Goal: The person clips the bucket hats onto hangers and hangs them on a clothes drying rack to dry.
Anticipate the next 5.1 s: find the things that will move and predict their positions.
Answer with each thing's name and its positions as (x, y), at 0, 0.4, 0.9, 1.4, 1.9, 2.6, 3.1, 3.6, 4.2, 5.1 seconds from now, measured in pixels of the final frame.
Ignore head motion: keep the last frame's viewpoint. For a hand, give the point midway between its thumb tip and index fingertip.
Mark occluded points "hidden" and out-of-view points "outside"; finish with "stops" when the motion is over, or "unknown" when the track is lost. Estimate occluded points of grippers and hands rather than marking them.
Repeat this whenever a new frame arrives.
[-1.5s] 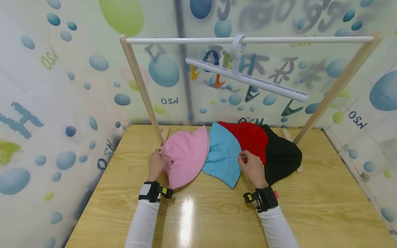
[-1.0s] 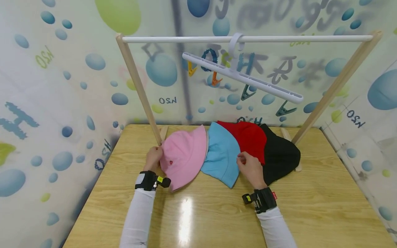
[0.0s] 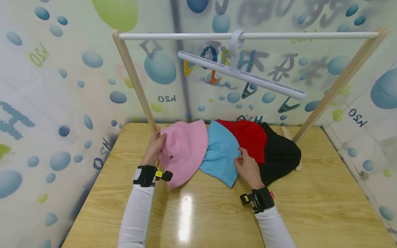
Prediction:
pink bucket hat: (184, 151) (184, 145) (179, 132) (176, 130) (173, 127) (174, 126) (175, 126) (174, 125) (174, 124) (170, 125)
left hand: (161, 133) (164, 127) (160, 117) (158, 114) (156, 112) (159, 110) (161, 110) (161, 108) (162, 106) (159, 104)
right hand: (233, 154) (232, 153) (224, 144) (213, 134) (199, 118) (188, 89) (185, 78) (181, 77) (173, 84) (167, 88)

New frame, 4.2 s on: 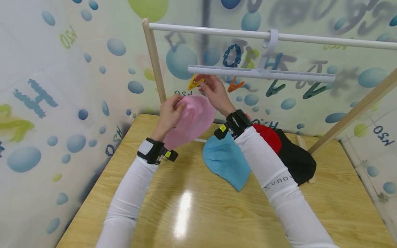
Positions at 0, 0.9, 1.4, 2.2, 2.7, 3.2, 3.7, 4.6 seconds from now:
pink bucket hat: (191, 120) (187, 122) (186, 121) (185, 124) (185, 124) (186, 125) (184, 126) (185, 120)
white hanger with colored clips: (261, 74) (259, 73) (258, 74) (257, 73) (253, 72) (254, 76) (257, 77) (252, 76)
right hand: (196, 79) (189, 83) (188, 85) (188, 83) (185, 88) (186, 92) (185, 92) (180, 89)

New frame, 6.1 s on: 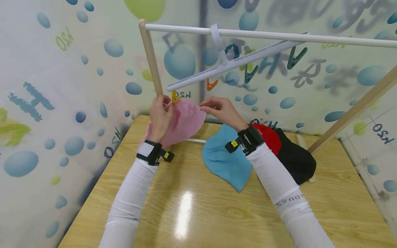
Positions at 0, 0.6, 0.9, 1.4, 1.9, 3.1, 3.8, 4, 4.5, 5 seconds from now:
pink bucket hat: (181, 122) (183, 125) (188, 126) (171, 129) stops
light blue bucket hat: (226, 157) (226, 157) (226, 157) (226, 157) (226, 157) (232, 156) (231, 150) (229, 147) (222, 138) (217, 129)
left hand: (167, 101) (172, 107) (180, 113) (190, 122) (200, 138) (202, 155) (203, 139) (204, 133) (205, 120) (201, 110)
right hand: (198, 107) (205, 107) (211, 107) (217, 108) (219, 109) (218, 84) (216, 87) (217, 86) (216, 88) (212, 85)

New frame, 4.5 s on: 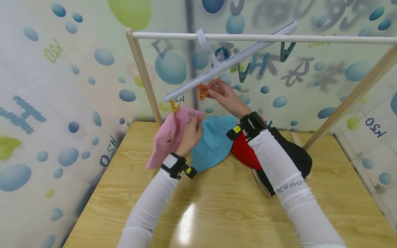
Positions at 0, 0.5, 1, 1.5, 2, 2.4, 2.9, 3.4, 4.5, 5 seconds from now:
light blue bucket hat: (213, 141) (208, 132) (206, 128) (204, 125) (204, 124) (204, 121) (200, 119) stops
left hand: (198, 123) (194, 113) (191, 106) (192, 102) (192, 98) (191, 97) (190, 99) (186, 95) (204, 107) (209, 115)
right hand: (206, 91) (202, 88) (201, 87) (197, 86) (197, 86) (199, 88) (205, 88) (218, 90) (258, 106) (267, 119)

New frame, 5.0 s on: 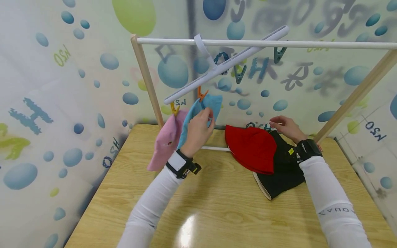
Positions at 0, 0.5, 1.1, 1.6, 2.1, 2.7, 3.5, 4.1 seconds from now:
red bucket hat: (252, 148) (252, 148) (253, 148) (251, 142) (250, 136) (242, 127) stops
left hand: (210, 118) (213, 130) (215, 134) (216, 128) (220, 106) (230, 83) (242, 74) (238, 77)
right hand: (267, 122) (271, 135) (267, 134) (260, 124) (253, 114) (245, 105) (239, 103) (240, 96)

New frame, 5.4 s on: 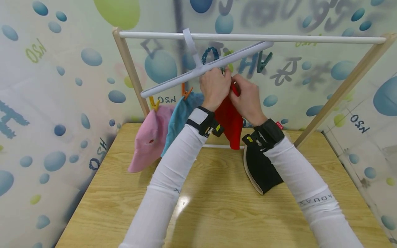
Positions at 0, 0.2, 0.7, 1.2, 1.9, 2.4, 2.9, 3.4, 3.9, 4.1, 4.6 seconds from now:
red bucket hat: (231, 119) (231, 119) (216, 112) stops
black bucket hat: (262, 167) (262, 167) (262, 167) (262, 167) (262, 167) (262, 167) (262, 167) (271, 155) (270, 155) (267, 156) (260, 157)
left hand: (222, 75) (225, 77) (222, 82) (214, 87) (245, 94) (259, 129) (261, 158) (267, 172) (265, 182) (261, 182) (248, 186)
right hand: (226, 84) (226, 85) (235, 91) (254, 98) (262, 103) (263, 108) (265, 110) (266, 110) (266, 82) (270, 64) (269, 58)

